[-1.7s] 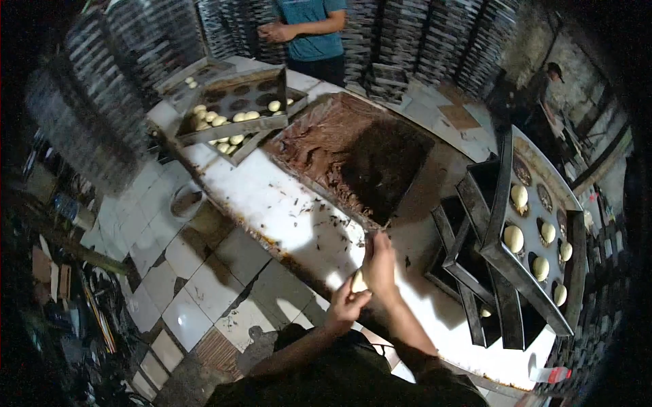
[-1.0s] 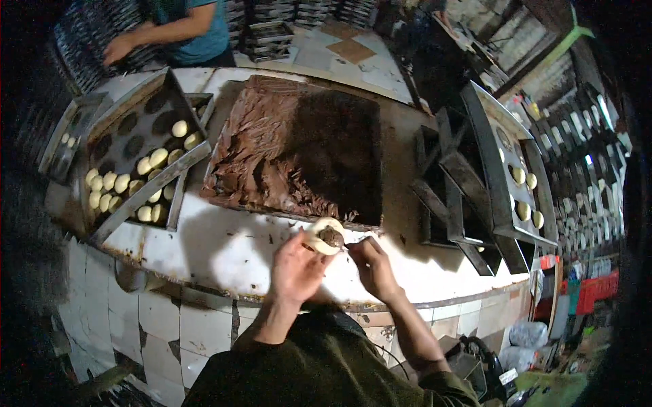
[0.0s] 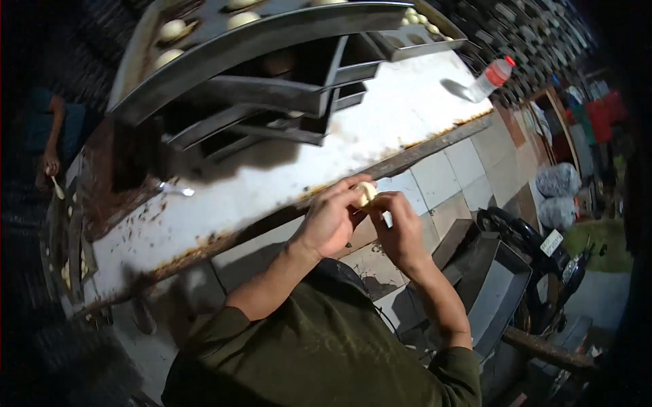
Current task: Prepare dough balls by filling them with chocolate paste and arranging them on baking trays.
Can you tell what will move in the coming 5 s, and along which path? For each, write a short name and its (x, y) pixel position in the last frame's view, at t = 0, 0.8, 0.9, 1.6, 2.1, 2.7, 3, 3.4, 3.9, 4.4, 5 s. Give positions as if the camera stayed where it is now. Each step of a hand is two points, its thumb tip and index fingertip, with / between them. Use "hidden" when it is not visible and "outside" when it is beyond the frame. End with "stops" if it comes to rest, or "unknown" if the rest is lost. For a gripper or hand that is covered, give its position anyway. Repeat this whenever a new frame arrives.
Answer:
metal spoon: (175, 189) (175, 189) (175, 189) (175, 189) (175, 189) (169, 178) (133, 192) (111, 202) (164, 185) (171, 190) (171, 190)
pale dough ball: (365, 193) hidden hidden (467, 59) outside stops
pale dough ball: hidden (454, 29) (454, 29) (440, 40) (329, 285) (184, 255) (161, 219) (125, 235) (123, 237) (191, 261) (388, 172)
left hand: (359, 195)/(366, 177) (412, 95)/(406, 84) (429, 53)/(425, 48) (438, 44)/(434, 42) (330, 271)/(324, 263) (198, 259)/(200, 243) (183, 226)/(174, 212) (135, 238)/(140, 228) (130, 242)/(125, 225) (211, 254)/(187, 231) (383, 171)/(377, 163)
right hand: (372, 209)/(378, 200) (408, 126)/(410, 120) (403, 135)/(401, 130) (461, 48)/(457, 47) outside (186, 190)/(187, 173) (147, 183)/(150, 184) (118, 195)/(119, 192) (186, 189)/(176, 182) (197, 267)/(191, 249) (399, 186)/(398, 175)

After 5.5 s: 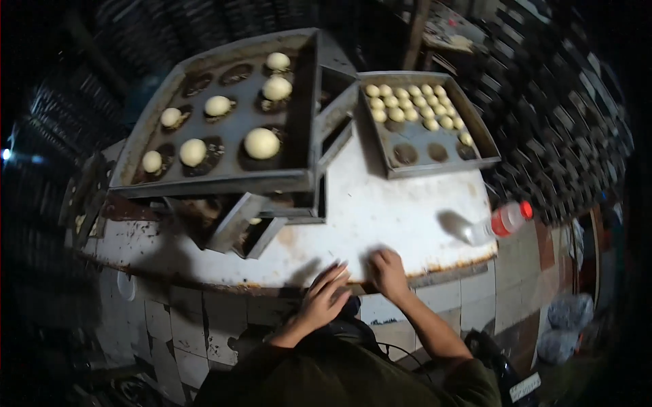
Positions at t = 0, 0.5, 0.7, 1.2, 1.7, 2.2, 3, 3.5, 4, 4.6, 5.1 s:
metal spoon: (168, 223) (168, 223) (168, 223) (168, 223) (168, 223) (168, 223) (146, 218) (134, 215) (178, 216) (167, 228) (167, 228)
pale dough ball: (396, 115) hidden hidden hidden (398, 121) (281, 286) (184, 256) (148, 237) (154, 239) (208, 300) (323, 257)
left hand: (347, 293)/(347, 278) (269, 304)/(279, 290) (257, 307)/(273, 295) (269, 294)/(284, 289) (295, 284)/(306, 280) (210, 323)/(227, 311) (169, 261)/(165, 250) (122, 235)/(130, 230) (130, 245)/(134, 232) (192, 309)/(194, 301) (323, 261)/(322, 251)
right hand: (374, 267)/(374, 260) (379, 289)/(382, 280) (247, 165)/(235, 161) (292, 12)/(314, 2) (399, 114)/(407, 123) (243, 310)/(247, 301) (158, 234)/(153, 228) (133, 212)/(137, 212) (185, 223)/(186, 218) (194, 307)/(195, 296) (320, 305)/(311, 296)

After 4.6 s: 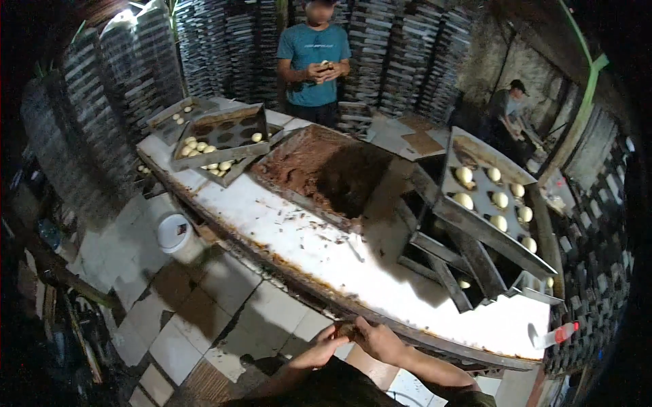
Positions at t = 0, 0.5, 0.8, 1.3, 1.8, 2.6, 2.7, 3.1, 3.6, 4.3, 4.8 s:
pale dough ball: (346, 331) (476, 329) (485, 296) (493, 223) (485, 135) hidden hidden hidden hidden (579, 254) hidden
empty square metal baking tray: hidden hidden hidden hidden hidden (532, 343) (532, 343) (513, 334) (563, 359) hidden (492, 161)
left hand: (348, 337)/(351, 329) (482, 330)/(481, 324) (492, 331)/(506, 318) (463, 350)/(471, 342) (423, 343)/(428, 344) (514, 371)/(511, 371) (528, 370)/(525, 371) (530, 373)/(529, 373) (541, 390)/(542, 384) (555, 367)/(562, 338) (565, 278)/(566, 237)
right hand: (358, 336)/(360, 325) (467, 361)/(468, 353) (497, 327)/(494, 326) (493, 337)/(494, 336) (482, 145)/(480, 139) (567, 370)/(563, 372) (537, 374)/(530, 376) (504, 361)/(500, 367) (542, 401)/(549, 400) unknown

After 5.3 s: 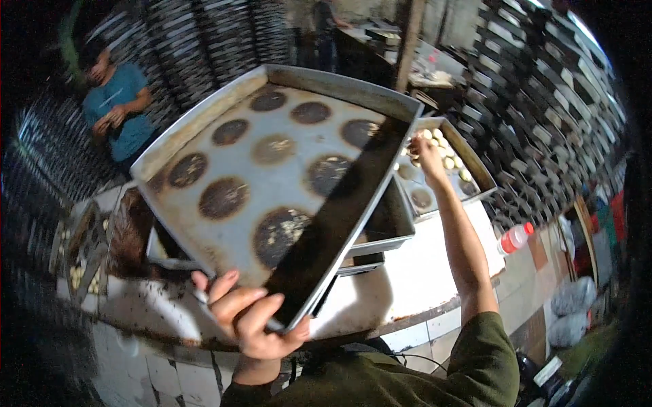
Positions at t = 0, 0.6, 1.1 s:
empty square metal baking tray: (277, 173) (287, 166) (262, 168)
left hand: (312, 322)/(267, 306) (271, 339)/(229, 323) (291, 389)/(297, 380)
right hand: (422, 136)/(414, 144) (390, 166)/(396, 160) (319, 404)/(311, 402)

